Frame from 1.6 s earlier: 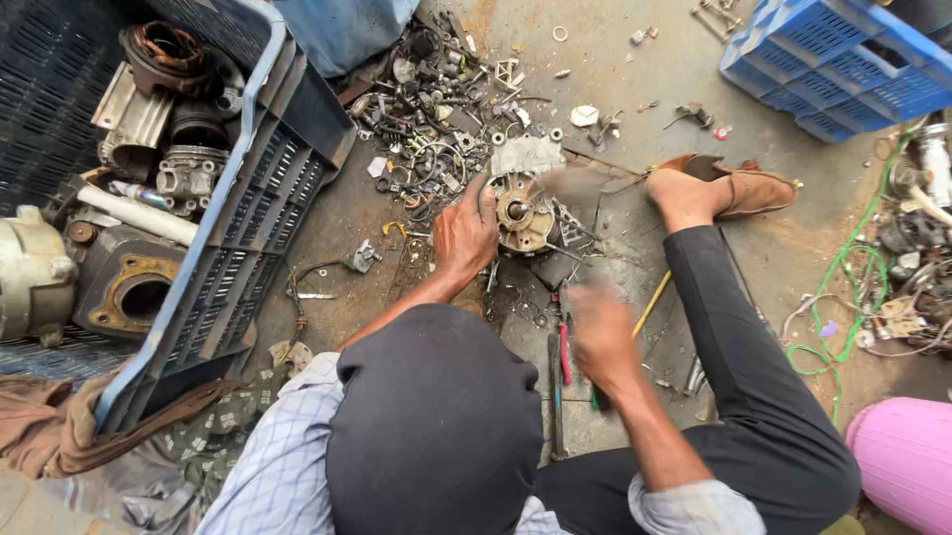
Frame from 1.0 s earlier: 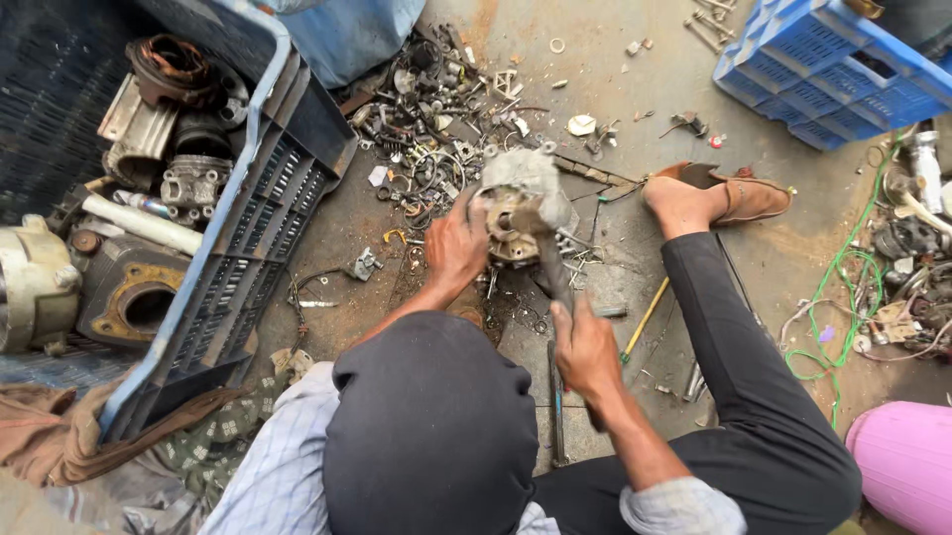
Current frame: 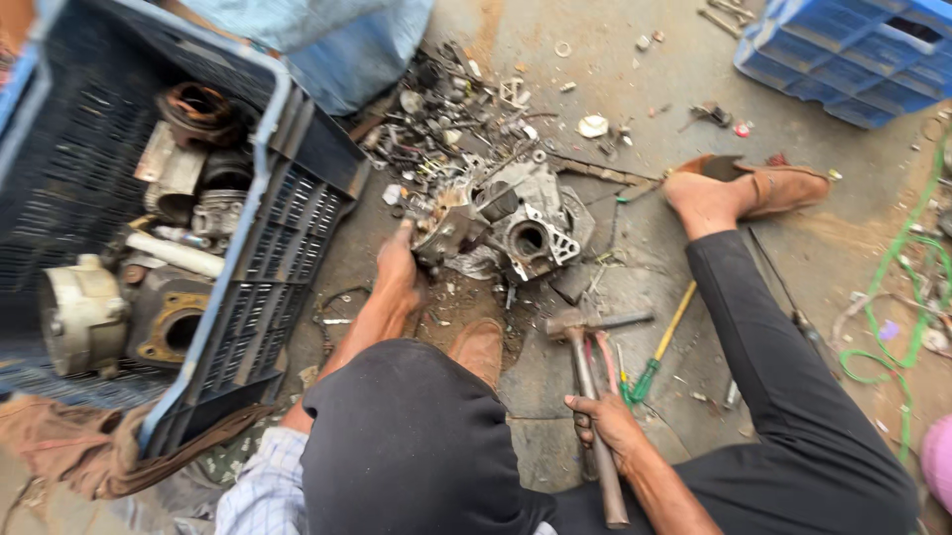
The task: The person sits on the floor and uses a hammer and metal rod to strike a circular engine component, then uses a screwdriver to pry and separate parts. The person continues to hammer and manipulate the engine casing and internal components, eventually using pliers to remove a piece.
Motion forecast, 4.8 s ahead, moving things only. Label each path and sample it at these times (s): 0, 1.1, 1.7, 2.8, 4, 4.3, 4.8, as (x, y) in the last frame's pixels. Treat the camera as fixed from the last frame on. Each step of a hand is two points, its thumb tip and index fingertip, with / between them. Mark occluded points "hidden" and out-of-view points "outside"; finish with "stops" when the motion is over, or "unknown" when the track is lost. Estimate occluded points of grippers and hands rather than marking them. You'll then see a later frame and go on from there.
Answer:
hammer with metal handle: (583, 379) (572, 371) (572, 371) (572, 371) (603, 325) (698, 203) (548, 205)
round crankcase half with two long studs: (446, 230) (374, 253) (371, 255) (487, 197) (501, 195) (504, 202) (488, 196)
gray crankcase half with center bore: (528, 220) (523, 194) (526, 189) (548, 201) stops
crankshaft with piston: hidden (396, 256) (395, 271) (538, 209) (548, 208) (549, 217) hidden
left hand: (406, 219)/(426, 230) (354, 257)/(402, 267) (368, 262)/(403, 265) (447, 191)/(449, 189) (460, 186)/(449, 176) (460, 189)/(458, 180) (450, 194)/(438, 183)
right hand: (567, 397)/(576, 399) (505, 270)/(539, 198) (516, 249)/(563, 189) (574, 376)/(617, 348) (586, 383)/(596, 379) (672, 319)/(643, 300) (572, 260)/(586, 273)

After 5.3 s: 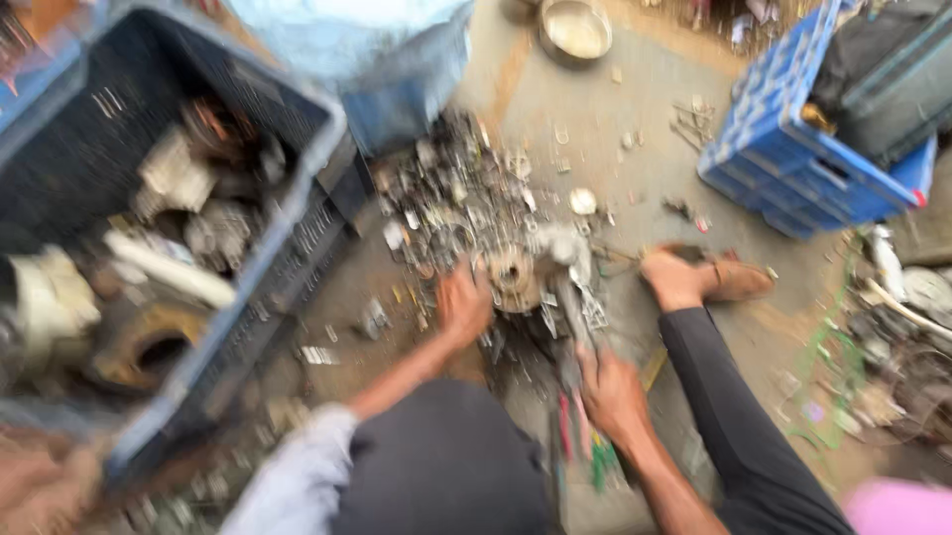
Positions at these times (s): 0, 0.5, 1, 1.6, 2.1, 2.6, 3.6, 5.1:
hammer with metal handle: (573, 312) (625, 358) (529, 430) (540, 431) (557, 447) (576, 467) stops
round crankcase half with two long studs: (513, 276) (451, 210) (430, 245) (436, 144) (444, 224) (403, 161) (542, 210) (610, 306)
crankshaft with piston: hidden hidden (444, 308) (444, 308) (445, 309) (469, 367) (633, 363) hidden
left hand: (475, 233)/(454, 215) (406, 207)/(407, 200) (408, 247)/(431, 247) (425, 181)/(463, 201) (410, 259)/(445, 243) (369, 191)/(412, 187) (512, 234)/(520, 224) (610, 338)/(575, 259)
right hand: (576, 331)/(586, 320) (622, 400)/(605, 410) (515, 454)/(530, 463) (513, 417)/(536, 398) (441, 318)/(418, 305) (473, 373)/(453, 358) (608, 368)/(618, 338) (650, 380)/(635, 367)

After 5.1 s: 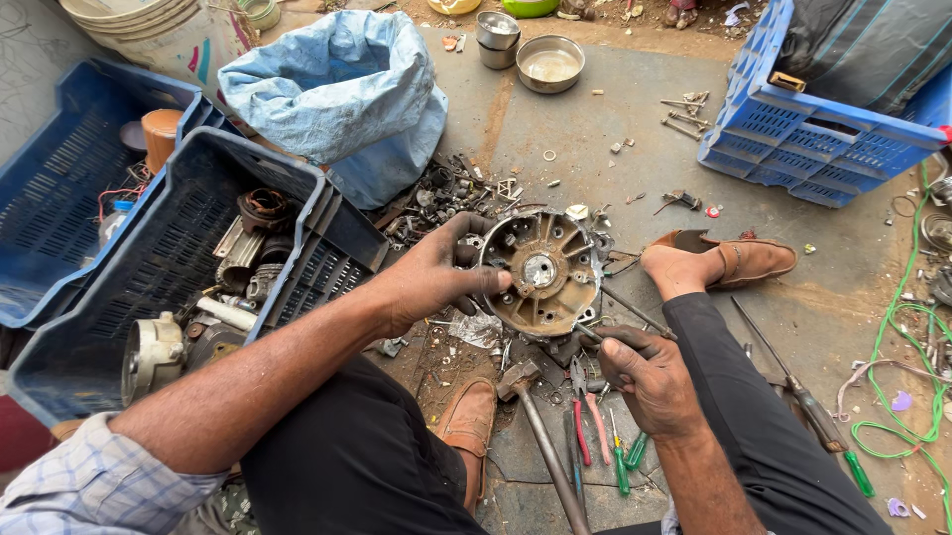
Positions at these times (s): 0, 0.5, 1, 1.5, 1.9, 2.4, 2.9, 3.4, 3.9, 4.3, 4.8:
round crankcase half with two long studs: (540, 272) (539, 275) (544, 303) (624, 246) (621, 254) (556, 279) (555, 280) (552, 281) (560, 266) (572, 263) (528, 228)
left hand: (507, 282)/(495, 232) (490, 286)/(497, 221) (488, 316)/(519, 240) (502, 248)/(531, 218) (543, 330)/(544, 196) (544, 281)/(528, 254) (537, 312)/(521, 266) (532, 319)/(521, 268) (528, 270)/(542, 221) (570, 292)/(565, 280) (495, 183)/(522, 214)
right hand: (609, 346)/(595, 335) (609, 351)/(598, 341) (603, 361)/(580, 365) (654, 344)/(651, 314) (655, 362)/(645, 329) (617, 350)/(592, 330) (615, 349)/(588, 330) (610, 350)/(586, 335) (601, 362)/(578, 346) (641, 355)/(607, 341) (590, 431)/(606, 427)

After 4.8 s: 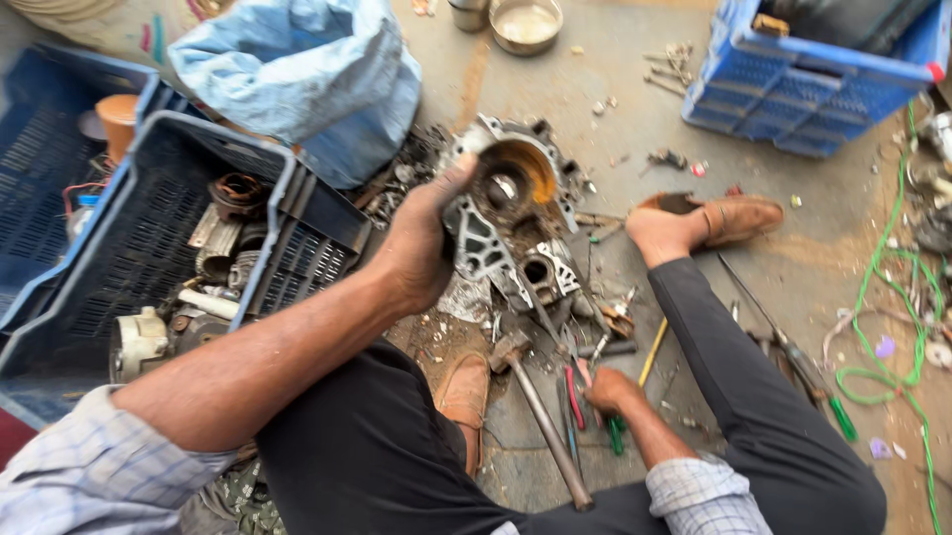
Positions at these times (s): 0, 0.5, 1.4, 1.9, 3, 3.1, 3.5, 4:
round crankcase half with two long studs: (506, 201) (492, 193) (557, 236) (572, 290) (527, 219) (525, 218) (527, 223) (550, 194)
red-handled pliers: (577, 379) (589, 339) (593, 320) (601, 334) (620, 280) (617, 281) (615, 289) (586, 299)
left hand: (467, 155)/(499, 185) (459, 166)/(482, 203) (545, 336)/(556, 194) (520, 291)/(543, 274) (486, 217)/(514, 228) (485, 216)/(512, 231) (486, 221)/(507, 238) (515, 242)/(521, 191)
right hand: (585, 395)/(600, 390) (593, 368)/(595, 361) (589, 359)/(581, 318) (584, 373)/(576, 321) (608, 315)/(622, 295) (605, 319)/(619, 300) (611, 304)/(652, 284) (560, 322)/(568, 306)

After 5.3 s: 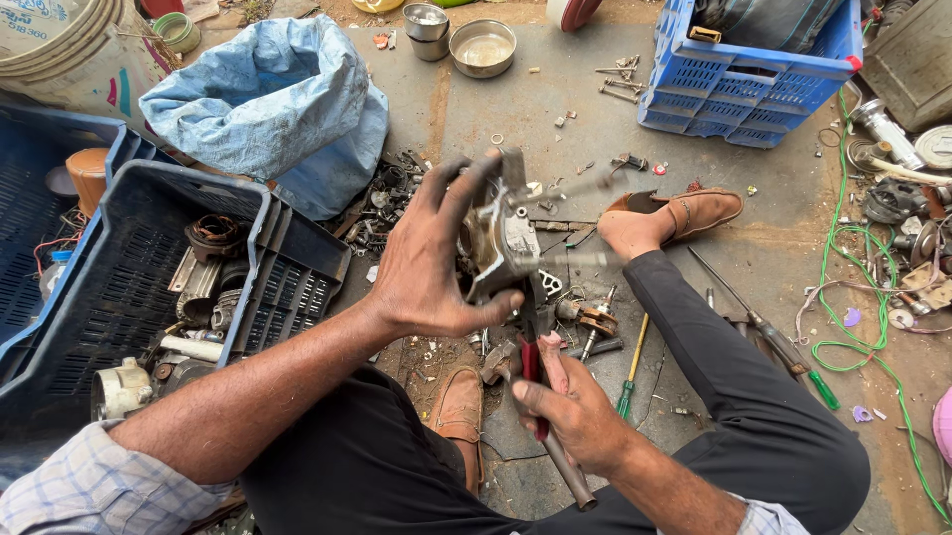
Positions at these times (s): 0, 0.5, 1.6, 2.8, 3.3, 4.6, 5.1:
round crankcase half with two long studs: (491, 230) (483, 239) (466, 258) (458, 224) (463, 258) (444, 254) (443, 259)
red-handled pliers: (538, 354) (531, 305) (527, 295) (519, 306) (525, 289) (542, 336) (537, 342)
left hand: (513, 298)/(485, 152) (497, 252)/(453, 167) (467, 240)/(464, 187) (479, 266)/(413, 135) (459, 226)/(465, 190) (421, 217)/(469, 221) (420, 231)/(462, 240)
right hand: (515, 386)/(520, 383) (503, 345)/(496, 331) (515, 335)/(511, 300) (508, 353)/(496, 317) (515, 329)/(516, 300) (536, 354)/(518, 337) (530, 370)/(514, 348)

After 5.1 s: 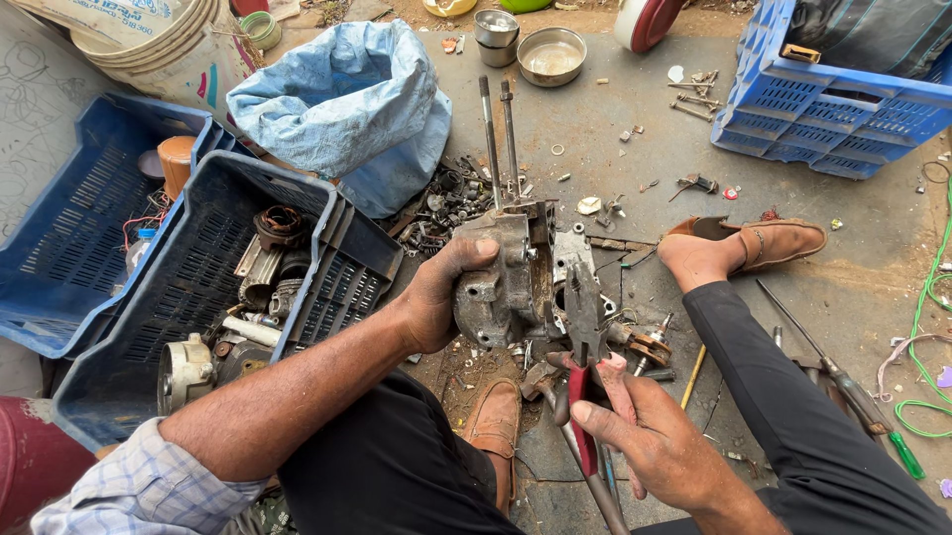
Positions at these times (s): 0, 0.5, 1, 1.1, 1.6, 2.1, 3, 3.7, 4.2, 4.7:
round crankcase half with two long studs: (503, 276) (504, 289) (529, 257) (532, 259) (540, 274) (555, 313) (574, 327) (530, 242) (509, 220) (510, 210)
red-handled pliers: (592, 372) (633, 371) (571, 384) (570, 387) (575, 397) (578, 417) (586, 426) (573, 321) (559, 317) (555, 301)
left hand: (484, 247)/(524, 257) (473, 250)/(533, 250) (543, 316)/(521, 171) (539, 324)/(524, 172) (544, 344)/(555, 210) (546, 365)/(596, 309) (568, 377)/(629, 308) (548, 283)/(501, 170) (523, 262)/(492, 137) (533, 237)/(484, 110)
right hand: (584, 402)/(566, 373) (620, 401)/(616, 392) (567, 438)/(571, 433) (561, 434)/(585, 438) (569, 446)/(571, 409) (577, 462)/(589, 406) (555, 458)/(559, 413) (542, 360)/(546, 332) (534, 360)/(538, 356) (530, 342)/(531, 322)

